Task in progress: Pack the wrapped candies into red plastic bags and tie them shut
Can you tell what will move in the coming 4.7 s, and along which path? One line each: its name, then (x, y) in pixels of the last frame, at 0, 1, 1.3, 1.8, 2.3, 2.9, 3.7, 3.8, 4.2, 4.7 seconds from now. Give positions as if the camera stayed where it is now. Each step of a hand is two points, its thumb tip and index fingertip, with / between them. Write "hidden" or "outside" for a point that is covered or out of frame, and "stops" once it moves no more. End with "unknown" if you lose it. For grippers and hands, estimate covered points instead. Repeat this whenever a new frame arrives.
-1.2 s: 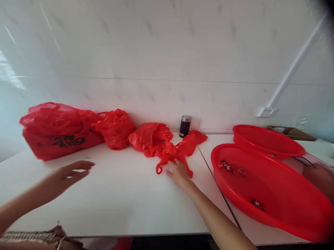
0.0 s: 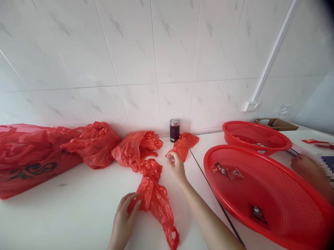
red plastic bag: (156, 201) (151, 186) (151, 186) (151, 186) (151, 186) (140, 175) (147, 204) (147, 207) (157, 191) (150, 215)
crumpled red plastic bag: (151, 169) (151, 169) (151, 169) (151, 169) (162, 170) (162, 113) (171, 134) stops
bunch of empty red bags: (151, 143) (152, 152) (152, 146) (161, 143) (159, 146) stops
red bag of spare bags: (130, 151) (135, 161) (135, 160) (129, 155) (130, 150) stops
left hand: (139, 202)/(141, 197) (133, 144)/(129, 146) (129, 143)/(128, 145) (121, 141)/(115, 142) (148, 178)/(147, 168) (130, 176)/(131, 176) unknown
right hand: (167, 158)/(167, 157) (155, 150)/(150, 147) (159, 147)/(155, 144) (177, 144)/(175, 140) (164, 176)/(162, 166) (161, 121)/(162, 115) (156, 213)/(157, 195) (163, 210)/(159, 201) (182, 179)/(182, 177) (180, 209)/(171, 209)

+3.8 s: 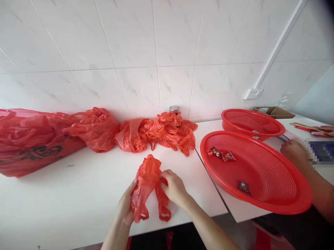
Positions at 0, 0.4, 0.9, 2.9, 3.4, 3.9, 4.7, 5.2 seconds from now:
red plastic bag: (148, 182) (157, 169) (151, 187) hidden hidden hidden (169, 193) (167, 190)
dark wrapped candy: (244, 187) (244, 187) (244, 187) hidden (211, 159) (197, 168) (164, 188) (159, 188)
right hand: (162, 184)/(159, 177) (179, 159)/(180, 158) (177, 182)/(170, 182) (205, 155)/(207, 151) (210, 153)/(212, 152) (206, 161)/(206, 159) (170, 187)/(170, 185) (210, 158)/(208, 154)

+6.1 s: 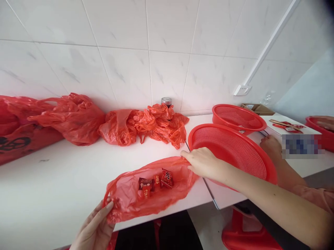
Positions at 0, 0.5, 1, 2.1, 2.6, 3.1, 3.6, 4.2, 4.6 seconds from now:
red plastic bag: (150, 189) (141, 190) hidden hidden hidden (135, 191) (141, 180) (140, 176) (139, 177)
right hand: (189, 165)/(183, 160) (184, 132)/(181, 125) (154, 126)/(149, 117) (144, 142)/(136, 142) (149, 155)/(149, 156) (147, 165)/(148, 156) (161, 166)/(154, 165) (160, 165)/(153, 163) (159, 166)/(158, 163)

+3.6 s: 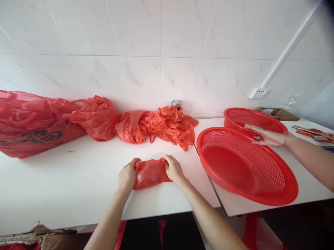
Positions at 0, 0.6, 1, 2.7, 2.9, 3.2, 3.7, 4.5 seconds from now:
red plastic bag: (151, 174) (149, 171) (148, 171) hidden (39, 179) stops
red plastic bag: (187, 132) (187, 132) (187, 132) (173, 135) (170, 139) (183, 159) (196, 171) (171, 186)
left hand: (137, 165)/(140, 163) (134, 164)/(138, 161) (130, 161)/(129, 163) unknown
right hand: (169, 166)/(163, 163) (168, 165)/(161, 163) (167, 165)/(166, 163) (178, 147)/(179, 139) (173, 151)/(172, 140) (196, 159)/(193, 150) (203, 166)/(197, 155) (193, 180)/(184, 172)

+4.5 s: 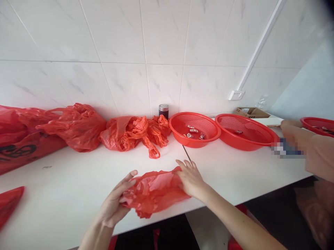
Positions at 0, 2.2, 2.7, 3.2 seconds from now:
handful of wrapped candies: (192, 132) (192, 132) (204, 164) (196, 142)
right hand: (183, 182)/(173, 175) (193, 165)/(187, 149) (206, 177)/(198, 159) (198, 153)/(193, 150)

